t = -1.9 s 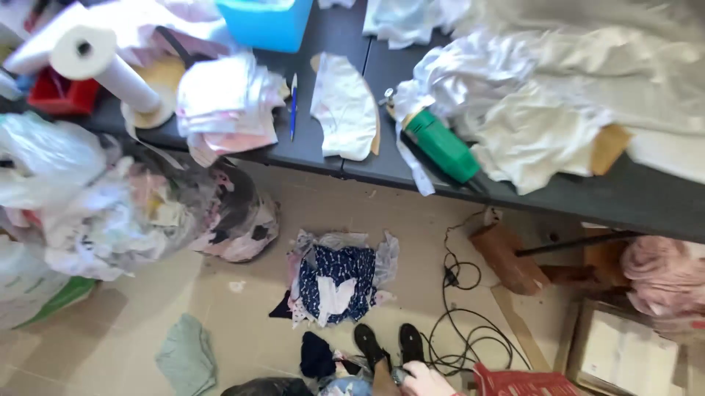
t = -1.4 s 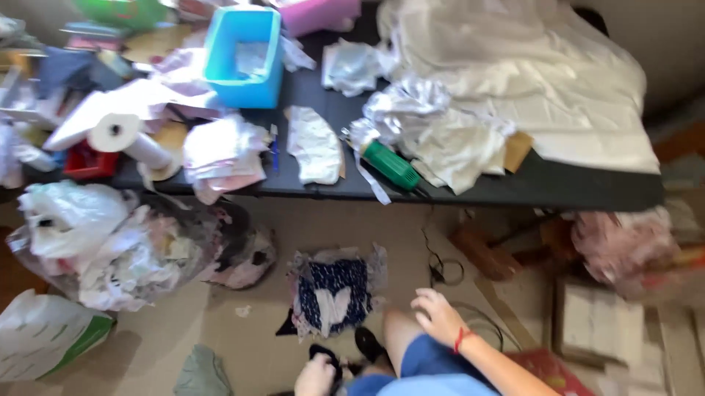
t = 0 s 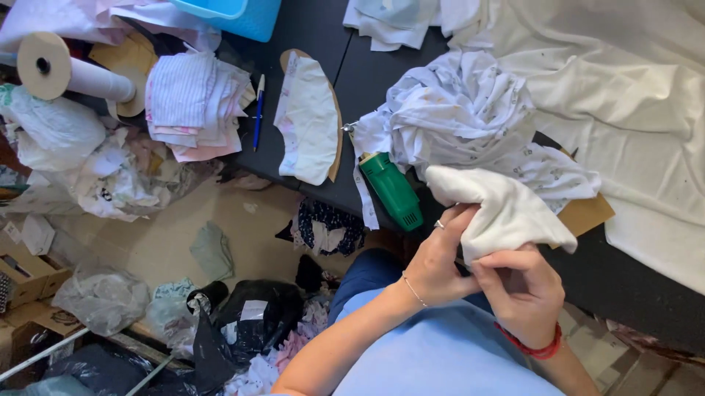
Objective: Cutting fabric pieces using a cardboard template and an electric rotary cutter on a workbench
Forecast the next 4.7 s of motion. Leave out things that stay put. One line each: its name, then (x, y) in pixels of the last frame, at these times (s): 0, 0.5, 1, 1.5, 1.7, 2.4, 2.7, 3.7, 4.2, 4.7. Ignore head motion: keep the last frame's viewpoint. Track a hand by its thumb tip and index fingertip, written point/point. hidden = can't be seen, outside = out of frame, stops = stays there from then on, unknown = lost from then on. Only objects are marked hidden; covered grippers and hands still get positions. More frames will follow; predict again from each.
white fabric piece: (501, 211) (335, 237) (291, 182) (311, 134) (316, 131) (316, 131) (316, 131) (316, 131) (316, 131) (288, 113)
green electric rotary cutter: (388, 187) (388, 187) (388, 177) (540, 276) (597, 295) outside (621, 246) stops
crumpled printed fabric: (463, 119) (463, 119) (463, 119) (463, 119) (476, 129) (389, 92) outside outside stops
rectangular cardboard template: (587, 213) (587, 213) (587, 213) (587, 213) (587, 213) (587, 213) (587, 213) (498, 171) outside outside
red-handled scissors: hidden hidden (522, 218) (522, 218) (522, 218) (522, 218) (522, 218) (525, 191) (640, 123) hidden
large cream cloth: (617, 121) (617, 121) (617, 121) (617, 121) (617, 121) (617, 121) (617, 121) (617, 121) (701, 78) hidden
left hand: (489, 270)/(476, 209) (312, 210)/(326, 212) (257, 180)/(258, 187) (376, 147)/(380, 121) (467, 191)/(477, 135) (412, 121)/(392, 82) outside (493, 148)/(480, 121) (394, 6)/outside (356, 138)/(338, 123)
right hand: (484, 262)/(491, 261) (414, 197)/(427, 174) (393, 206)/(408, 157) (524, 323)/(560, 274) (551, 326)/(610, 314) (603, 247)/(654, 243) (516, 213)/(567, 191) (516, 194)/(541, 167) (646, 139)/(671, 107) unknown

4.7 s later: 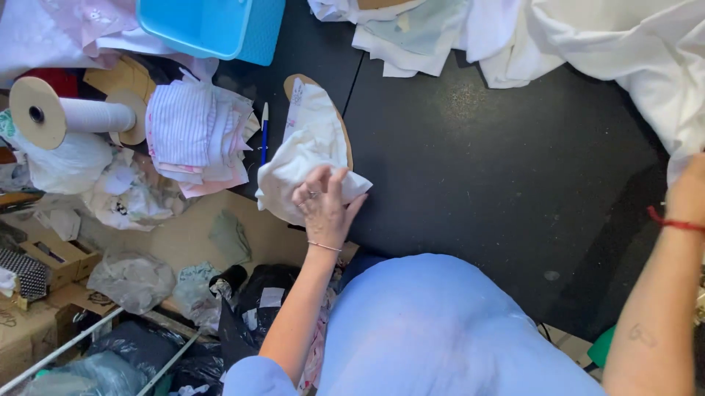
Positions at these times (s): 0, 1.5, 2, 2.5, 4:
white fabric piece: (292, 176) (563, 264) (575, 225) (545, 221) (520, 205)
left hand: (366, 188)/(346, 174) (377, 170)/(416, 168) (381, 217)/(401, 230) (354, 234)/(382, 231) (385, 164)/(386, 160)

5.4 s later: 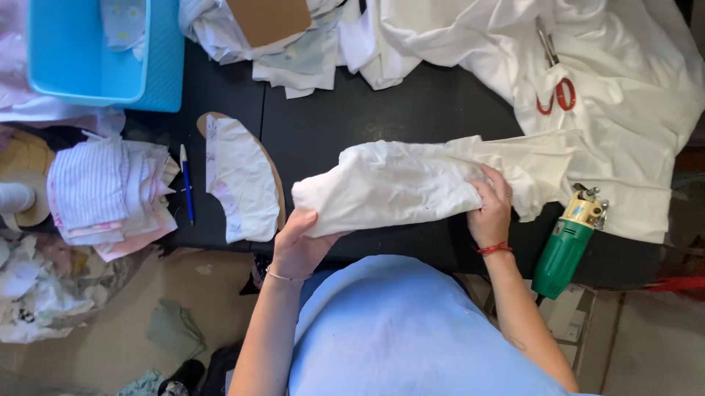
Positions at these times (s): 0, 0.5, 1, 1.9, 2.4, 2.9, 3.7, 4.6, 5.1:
white fabric piece: (424, 181) (458, 140) (455, 113) (446, 35) (446, 35) (446, 35) (446, 35) (610, 65) (408, 141)
stack of curved fabric cutouts: (242, 179) (242, 179) (242, 179) (231, 182) (222, 181) (233, 184) (244, 178) (245, 179) (235, 175)
left hand: (317, 213)/(330, 176) (415, 222)/(425, 211) (293, 205)/(279, 195) (232, 209)/(231, 214) (252, 211)/(252, 209) (246, 206)/(238, 219) (251, 210)/(239, 210) (252, 223)/(243, 222) (271, 217)/(263, 220)
right hand: (466, 191)/(468, 181) (635, 154)/(628, 144) (583, 142)/(573, 128) (501, 176)/(507, 163) (503, 172)/(510, 159) (505, 178)/(512, 165) (506, 169)/(517, 155) (635, 75)/(653, 75) (376, 220)/(366, 223)

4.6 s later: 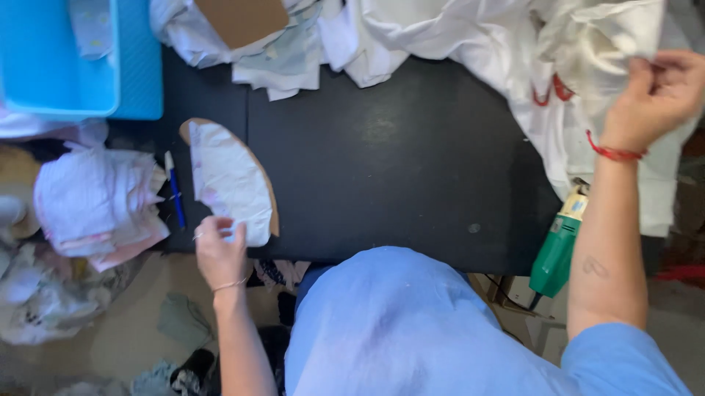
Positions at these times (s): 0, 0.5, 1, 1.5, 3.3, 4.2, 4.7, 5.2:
white fabric piece: (606, 55) (389, 144) (349, 156) (357, 153) (409, 155) (421, 160) (427, 135) (421, 124)
stack of curved fabric cutouts: (229, 181) (220, 177) (224, 180) (214, 178) (223, 174) stops
left hand: (240, 226)/(230, 225) (260, 218)/(252, 221) (228, 224)/(221, 225) (260, 209)/(253, 201) (252, 217)/(254, 218) (288, 227)/(292, 227) (274, 102)/(268, 101) (294, 114)/(293, 96)
right hand: (637, 59)/(656, 61) (365, 220)/(354, 224) (327, 237)/(324, 241) (335, 229)/(327, 229) unknown

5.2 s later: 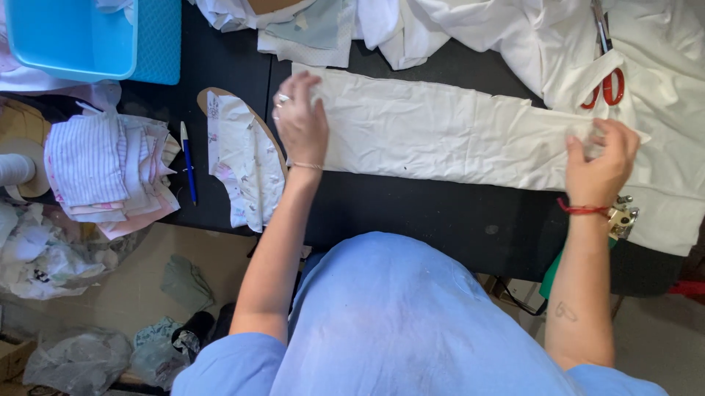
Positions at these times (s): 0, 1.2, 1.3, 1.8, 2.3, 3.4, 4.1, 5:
white fabric piece: (452, 130) (443, 178) (437, 174) stops
curved cardboard template: (273, 143) (273, 143) (273, 143) (273, 143) (273, 143) (364, 172) (376, 182) (357, 182)
stack of curved fabric cutouts: (245, 160) (245, 160) (245, 160) (245, 160) (248, 160) (224, 158) (224, 165) (224, 165)
left hand: (317, 104)/(318, 85) (319, 205)/(321, 187) (362, 187)/(370, 176) (341, 184)/(323, 156) (232, 130)/(197, 128) (195, 128)/(177, 120) (323, 204)/(313, 189) (340, 234)/(355, 213)
right hand: (568, 140)/(589, 124) (528, 204)/(542, 205) (472, 187)/(479, 176) (422, 187)/(436, 155) (419, 187)/(432, 156) (405, 186)/(387, 186) (408, 167)/(391, 160) (382, 162)/(371, 153)

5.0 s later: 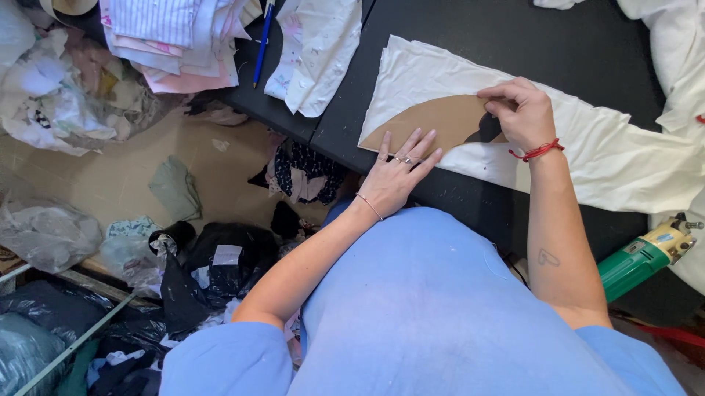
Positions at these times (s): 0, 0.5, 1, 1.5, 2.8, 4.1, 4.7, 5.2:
curved cardboard template: (435, 123) (438, 125) (437, 128) (452, 129) (453, 129) (453, 129) (453, 129) (463, 130)
blue and white pen: (263, 44) (263, 44) (263, 44) (263, 44) (438, 119) (563, 165) (482, 182) (573, 229)
left hand: (408, 170)/(442, 150) (409, 175)/(443, 154) (415, 181)/(441, 157) (417, 193)/(438, 162) (407, 189)/(423, 153) (479, 141)/(508, 144) (490, 139)/(514, 144) (441, 161)/(484, 138)
right hand: (486, 104)/(480, 90) (491, 109)/(485, 95) (490, 114)/(485, 99) (418, 149)/(415, 120) (411, 123)/(414, 113) (553, 150)/(557, 150) (489, 173)/(496, 169) (554, 219)/(547, 229)

